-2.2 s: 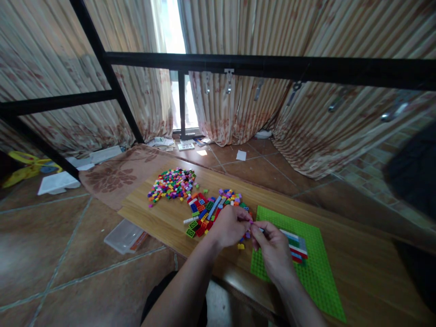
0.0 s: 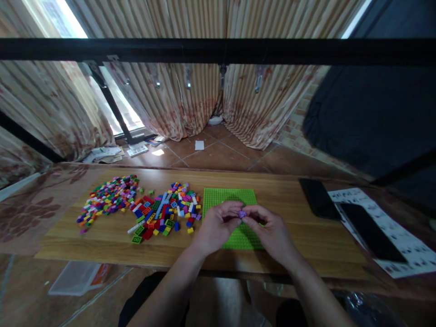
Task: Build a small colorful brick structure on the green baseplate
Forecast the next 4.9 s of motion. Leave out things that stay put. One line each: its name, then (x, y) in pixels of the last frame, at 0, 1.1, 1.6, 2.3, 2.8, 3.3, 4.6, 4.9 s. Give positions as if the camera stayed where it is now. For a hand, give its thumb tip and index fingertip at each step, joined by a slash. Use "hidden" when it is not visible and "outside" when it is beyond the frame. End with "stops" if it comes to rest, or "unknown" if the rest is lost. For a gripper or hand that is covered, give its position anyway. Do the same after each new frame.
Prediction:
small purple brick: (243, 214) (241, 220) (240, 220) (242, 227) stops
left hand: (243, 222)/(245, 207) (224, 212)/(223, 207) (221, 210)/(223, 207) (222, 213)/(225, 211) (218, 211)/(225, 208) (167, 194)/(169, 189) (123, 220)/(124, 210) (138, 213)/(137, 203)
right hand: (243, 218)/(240, 215) (243, 222)/(242, 217) (241, 216)/(242, 214) (244, 211)/(245, 213) (236, 217)/(238, 200) (223, 220)/(225, 201) (159, 248)/(162, 217) (161, 235)/(163, 205)

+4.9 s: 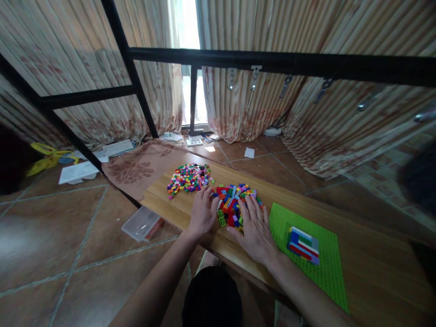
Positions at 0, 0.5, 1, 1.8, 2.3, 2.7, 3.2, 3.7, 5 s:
long red brick: hidden hidden hidden hidden (252, 205) (269, 205) (272, 204) (277, 213) (275, 210)
long yellow brick: hidden hidden hidden hidden (247, 209) (266, 208) (269, 209) (255, 201) (259, 208)
left hand: (217, 198)/(214, 189) (250, 240)/(242, 209) (230, 232)/(222, 207) (224, 226)/(217, 207) (250, 211)/(248, 208) (269, 207)/(265, 205) (273, 209)/(270, 206) (261, 202)/(256, 200) (267, 211)/(266, 207)
right hand: (231, 227)/(239, 201) (282, 227)/(284, 213) (249, 209)/(244, 202) (232, 205)/(230, 205) (256, 210)/(254, 204) (275, 210)/(272, 207) (279, 206)/(276, 205) (287, 206)/(282, 210) (269, 209)/(270, 202)

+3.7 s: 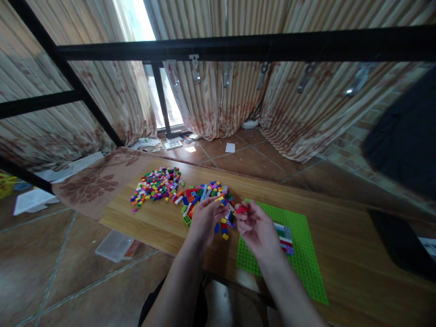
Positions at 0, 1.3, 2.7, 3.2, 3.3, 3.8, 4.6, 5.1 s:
long red brick: (241, 210) (239, 206) (240, 212) (241, 213) (242, 213) (243, 214) (219, 210) hidden
long yellow brick: (217, 201) (222, 208) (225, 206) (228, 208) (227, 208) (221, 204) (203, 209) (203, 209)
left hand: (224, 201)/(221, 199) (231, 210)/(230, 205) (230, 205)/(229, 202) (232, 208)/(231, 205) (232, 208)/(232, 205) (219, 205)/(222, 200) (177, 196)/(179, 189) (183, 195)/(184, 188)
right hand: (250, 200)/(246, 205) (232, 208)/(235, 199) (227, 206)/(228, 207) (229, 207)/(228, 212) (229, 208)/(228, 212) (230, 209)/(229, 209) (219, 215)/(218, 196) (227, 213)/(223, 203)

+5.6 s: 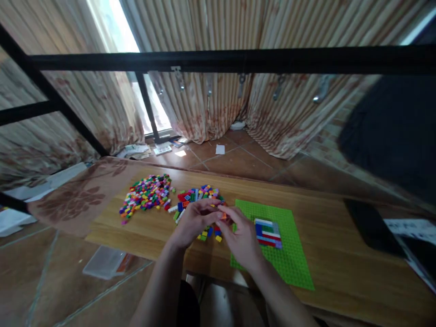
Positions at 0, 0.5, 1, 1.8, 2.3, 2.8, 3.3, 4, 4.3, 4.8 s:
orange brick: (223, 217) (284, 215) (278, 221) (279, 224) stops
left hand: (224, 214)/(222, 204) (252, 218)/(252, 214) (260, 214)/(263, 208) (274, 219)/(275, 210) (273, 219)/(274, 209) (273, 219)/(274, 210) (273, 220)/(275, 211) (272, 220)/(275, 210) (271, 220)/(278, 213) (273, 220)/(278, 215)
right hand: (221, 221)/(217, 208) (281, 217)/(276, 212) (281, 225)/(273, 218) (285, 223)/(277, 218) (285, 222)/(278, 223) (285, 222)/(277, 224) (283, 221)/(276, 223) stops

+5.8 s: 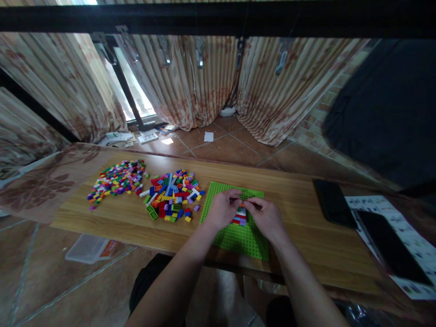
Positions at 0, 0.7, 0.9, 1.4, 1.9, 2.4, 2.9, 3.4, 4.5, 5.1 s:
short red brick: hidden hidden hidden hidden hidden (155, 186) (211, 192) (238, 200) (246, 201) (244, 203)
left hand: (239, 201)/(244, 195) (229, 189)/(234, 186) (221, 188)/(225, 184) (169, 183)/(170, 177) (156, 184)/(155, 182) (156, 190)/(158, 188) (209, 196)/(214, 189) (234, 205)/(242, 190) (243, 212)/(247, 197) (240, 210)/(244, 201)
right hand: (245, 202)/(242, 204) (248, 202)/(247, 198) (231, 224)/(235, 198) (239, 218)/(236, 198) (239, 210)/(241, 194) (245, 203)/(245, 197) (262, 194)/(258, 190) (255, 201)/(251, 197) (248, 205)/(245, 203) (250, 206)/(246, 202)

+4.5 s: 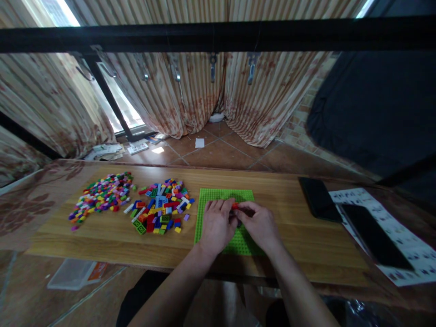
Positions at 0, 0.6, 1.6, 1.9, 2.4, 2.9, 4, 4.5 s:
left hand: (234, 217)/(236, 202) (230, 216)/(233, 206) (229, 210)/(231, 213) (229, 209)/(230, 210) (229, 208)/(230, 210) (226, 208)/(228, 210) (139, 211)/(143, 203) (152, 196)/(156, 194)
right hand: (236, 210)/(234, 209) (240, 211)/(235, 208) (240, 209)/(238, 213) (239, 207)/(239, 213) (239, 206)/(238, 212) (240, 208)/(243, 214) (240, 204)/(244, 208) (246, 200)/(247, 201)

